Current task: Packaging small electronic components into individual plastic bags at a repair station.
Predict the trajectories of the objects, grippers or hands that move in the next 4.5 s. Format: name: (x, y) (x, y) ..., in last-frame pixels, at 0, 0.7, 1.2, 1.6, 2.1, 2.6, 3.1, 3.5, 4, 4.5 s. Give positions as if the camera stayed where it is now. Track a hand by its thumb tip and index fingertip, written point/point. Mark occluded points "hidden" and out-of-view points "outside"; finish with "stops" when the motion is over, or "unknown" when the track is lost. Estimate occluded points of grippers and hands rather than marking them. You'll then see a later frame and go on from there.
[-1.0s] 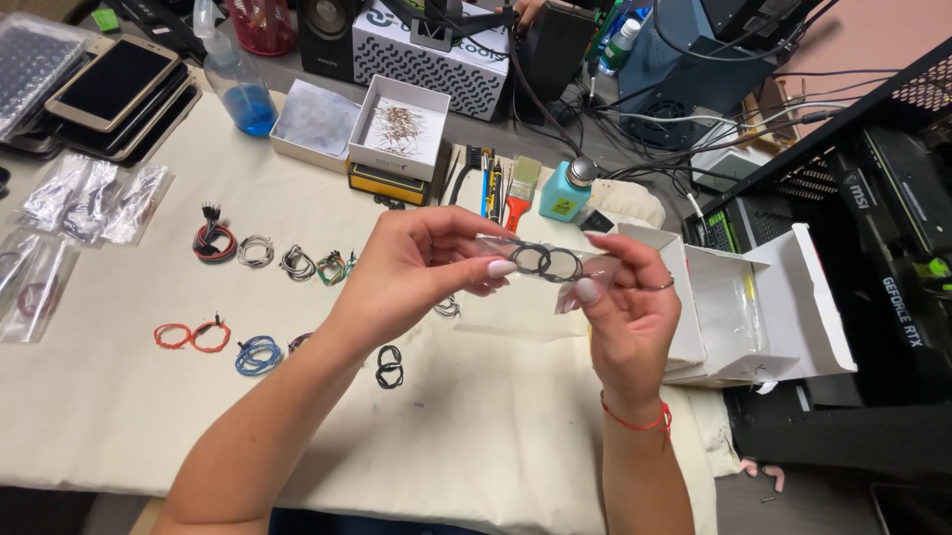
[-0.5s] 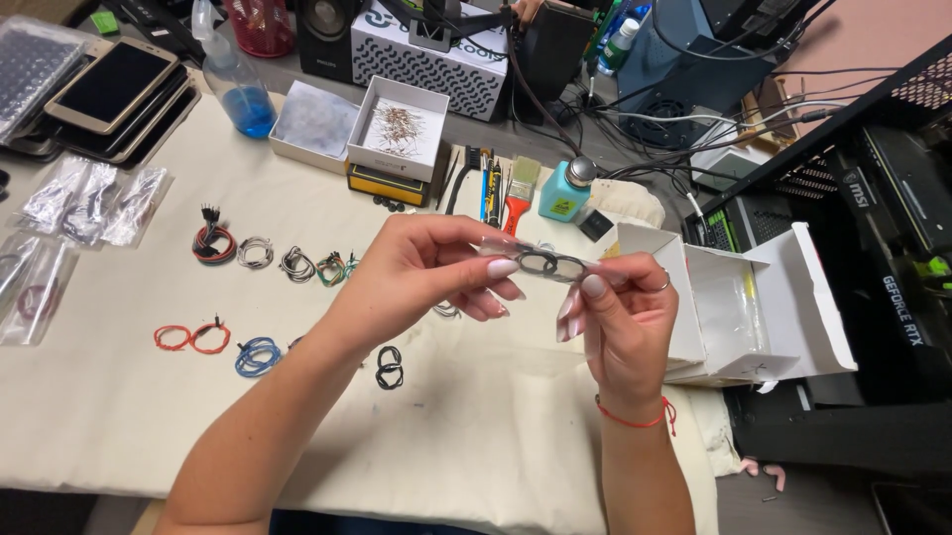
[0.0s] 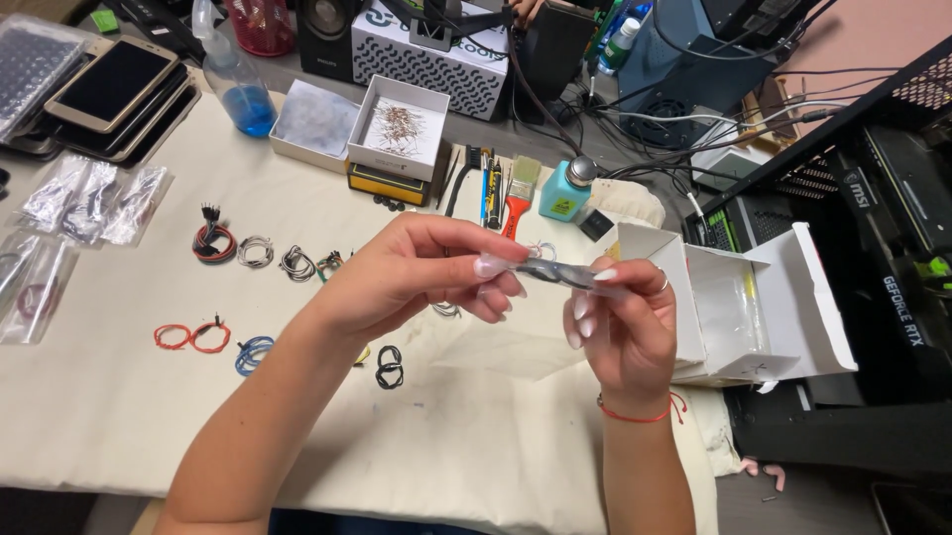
clear plastic bag with coiled black wire: (556, 273) (542, 270) (538, 260) (547, 256) (546, 264) (538, 259) (543, 259) (550, 255) (554, 279) (543, 268)
left hand: (492, 270)/(520, 252) (508, 282)/(512, 250) (504, 271)/(509, 241) (502, 266)/(521, 248) (472, 233)/(519, 246) (507, 268)/(515, 201) (508, 272)/(515, 252) (497, 263)/(524, 243) (508, 294)/(522, 258) (507, 282)/(515, 247)
right hand: (612, 292)/(606, 279) (574, 294)/(576, 277) (578, 282)/(577, 263) (601, 277)/(596, 253) (639, 293)/(599, 271) (573, 282)/(580, 255) (592, 273)/(583, 263) (604, 277)/(598, 258) (637, 305)/(604, 278) (580, 290)/(588, 257)

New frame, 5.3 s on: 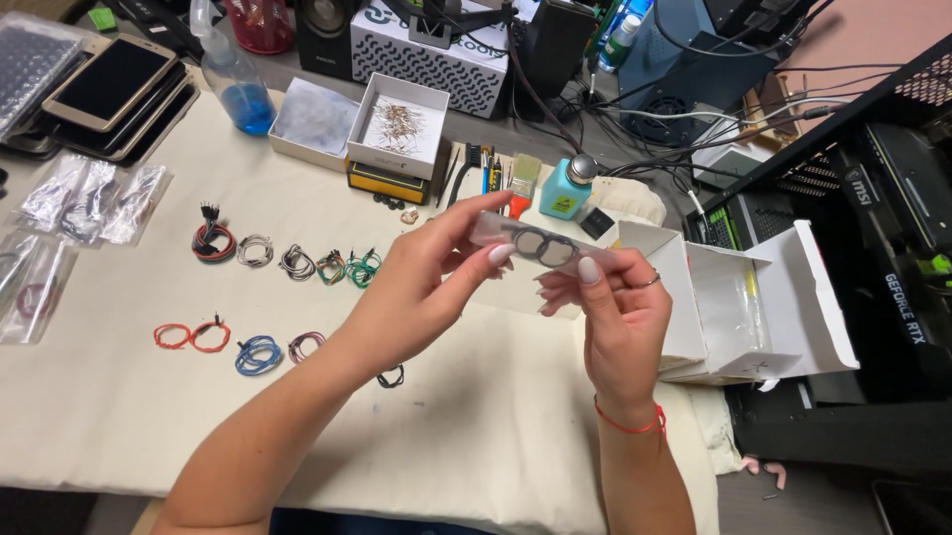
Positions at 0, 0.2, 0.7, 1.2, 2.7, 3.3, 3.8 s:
clear plastic bag with coiled black wire: (543, 247) (545, 245) (544, 250) (553, 259) (530, 254) (496, 296) (322, 295)
left hand: (502, 255)/(513, 192) (498, 251)/(492, 180) (495, 250)/(516, 239) (495, 256)/(527, 243) (448, 223)/(454, 206) (463, 285)/(483, 268) (303, 303)/(306, 272)
right hand: (589, 264)/(577, 259) (590, 261)/(573, 249) (587, 261)/(565, 249) (602, 280)/(589, 253) (577, 279)/(589, 260) (536, 305)/(530, 307) (356, 289)/(359, 276)

